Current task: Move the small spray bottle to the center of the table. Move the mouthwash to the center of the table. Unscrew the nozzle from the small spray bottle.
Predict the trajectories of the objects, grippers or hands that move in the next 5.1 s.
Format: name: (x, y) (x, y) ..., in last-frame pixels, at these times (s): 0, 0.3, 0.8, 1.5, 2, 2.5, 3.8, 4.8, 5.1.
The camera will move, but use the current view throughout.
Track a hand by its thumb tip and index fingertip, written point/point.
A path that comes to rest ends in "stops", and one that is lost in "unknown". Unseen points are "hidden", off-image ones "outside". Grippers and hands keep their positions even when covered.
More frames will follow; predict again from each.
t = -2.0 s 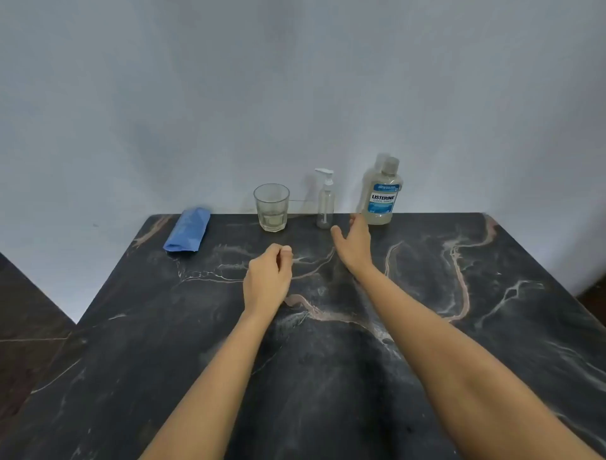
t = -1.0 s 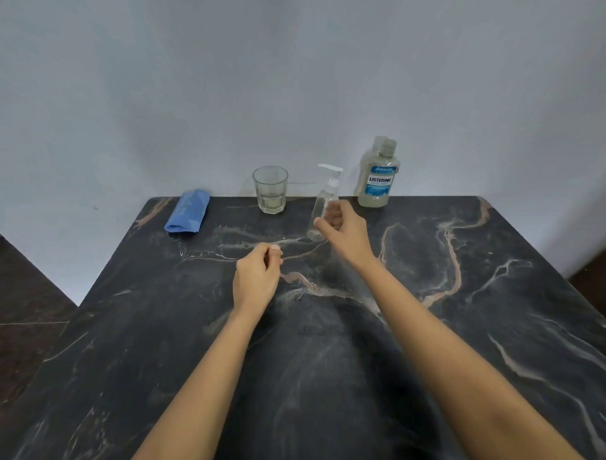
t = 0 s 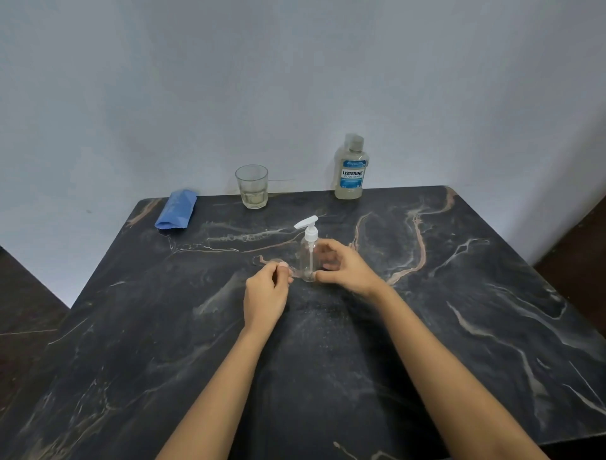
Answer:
white pump nozzle with tube: (310, 230) (310, 230) (310, 230) (310, 230) (310, 230) (310, 230) (309, 224) (318, 217) (313, 223)
Listerine mouthwash bottle: (351, 174) (351, 174) (352, 174) (367, 193) (387, 250) (386, 252) (397, 257) stops
translucent mouthwash cap: (356, 143) (356, 143) (356, 144) (375, 161) (395, 212) (394, 214) (399, 216) stops
left hand: (281, 265)/(292, 274) (302, 268)/(311, 283) (359, 266)/(360, 279) (352, 274)/(355, 288) (338, 292)/(344, 307) (337, 293)/(343, 306) (320, 254)/(310, 243) (321, 253)/(309, 241) (317, 254)/(308, 238)
right hand: (314, 276)/(311, 248) (346, 228)/(356, 210) (358, 185)/(367, 170) (367, 200)/(372, 192) (389, 257)/(385, 241) (392, 267)/(386, 244) (303, 237)/(313, 231) (299, 226)/(330, 192) (305, 232)/(315, 225)

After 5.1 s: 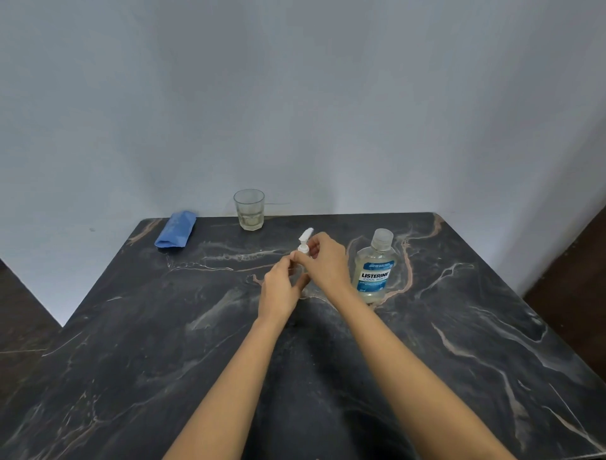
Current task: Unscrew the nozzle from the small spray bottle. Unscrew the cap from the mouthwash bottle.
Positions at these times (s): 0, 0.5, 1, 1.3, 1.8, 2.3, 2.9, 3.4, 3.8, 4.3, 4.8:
white pump nozzle with tube: (304, 244) (307, 234) (355, 192) (355, 273) (333, 328) (335, 336) stops
left hand: (307, 274)/(299, 259) (312, 275)/(299, 261) (311, 278)/(289, 254) (274, 272)/(262, 265) (287, 291)/(276, 281) (307, 290)/(300, 278) (378, 273)/(362, 249) (371, 269)/(367, 254) (371, 272)/(368, 256) (374, 273)/(368, 263) (378, 274)/(373, 261)
right hand: (295, 252)/(306, 245) (304, 242)/(308, 228) (347, 199)/(356, 194) (346, 273)/(355, 280) (325, 327)/(344, 326) (327, 338)/(335, 328) (360, 221)/(394, 235) (366, 231)/(378, 236) (368, 244)/(382, 241) (368, 230)/(377, 243) (368, 226)/(389, 240)

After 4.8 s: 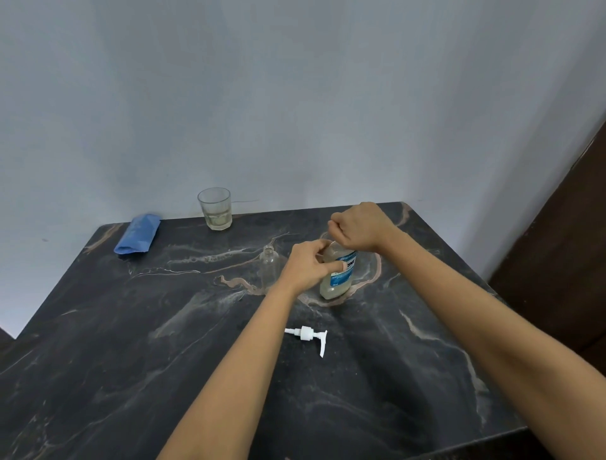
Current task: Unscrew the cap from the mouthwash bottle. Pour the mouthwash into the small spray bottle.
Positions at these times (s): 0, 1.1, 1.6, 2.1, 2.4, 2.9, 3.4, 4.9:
Listerine mouthwash bottle: (339, 268) (345, 266) (345, 268) (345, 269) (345, 268) (324, 269) (309, 262) (302, 247)
translucent mouthwash cap: hidden (356, 222) (386, 287) (374, 311) stops
left hand: (344, 266)/(339, 254) (343, 267)/(341, 250) (346, 273)/(328, 240) (320, 283)/(302, 257) (278, 276)/(267, 265) (284, 274)/(261, 251) (277, 273)/(269, 255) (278, 274)/(266, 255)
right hand: (331, 219)/(352, 231) (367, 220)/(344, 224) (377, 295)/(385, 285) (370, 312)/(385, 291) (350, 282)/(359, 249) (322, 272)/(325, 251) (307, 270)/(308, 246) (312, 253)/(302, 230)

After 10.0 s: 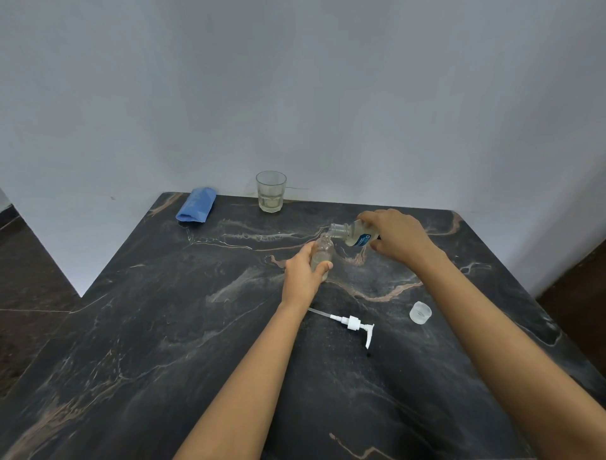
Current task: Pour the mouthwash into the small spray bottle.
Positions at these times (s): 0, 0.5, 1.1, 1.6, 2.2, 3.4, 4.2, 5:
Listerine mouthwash bottle: (361, 233) (360, 233) (361, 233) (360, 232) (360, 233) (361, 232) (361, 233) (363, 248)
right hand: (372, 236)/(360, 217) (371, 236)/(359, 217) (372, 235)/(359, 218) (374, 235)/(359, 218) (374, 235)/(360, 218) (374, 233)/(359, 218) (374, 234)/(360, 218) (365, 256)/(362, 232)

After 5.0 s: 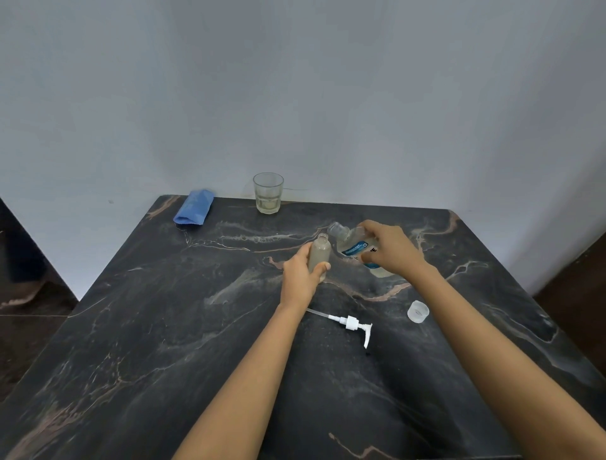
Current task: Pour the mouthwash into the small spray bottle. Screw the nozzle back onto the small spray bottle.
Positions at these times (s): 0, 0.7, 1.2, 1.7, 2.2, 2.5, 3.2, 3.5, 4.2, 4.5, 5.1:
white pump nozzle with tube: (352, 323) (352, 323) (352, 323) (352, 323) (380, 230) (364, 211) (324, 211) (317, 229) (308, 225) (315, 232) (317, 232)
Listerine mouthwash bottle: (360, 248) (384, 255) stops
left hand: (328, 264)/(318, 245) (325, 275)/(307, 249) (324, 272)/(303, 248) (326, 265)/(317, 250) (317, 267)/(307, 251) stops
right hand: (363, 256)/(359, 232) (380, 258)/(388, 240) (389, 264)/(409, 247) (352, 330)/(347, 320) (378, 235)/(376, 222) (364, 213)/(357, 205) (331, 211)/(318, 212) (327, 230)/(312, 230) (303, 242)/(323, 233) (323, 242)/(313, 227) (312, 248)/(316, 238)

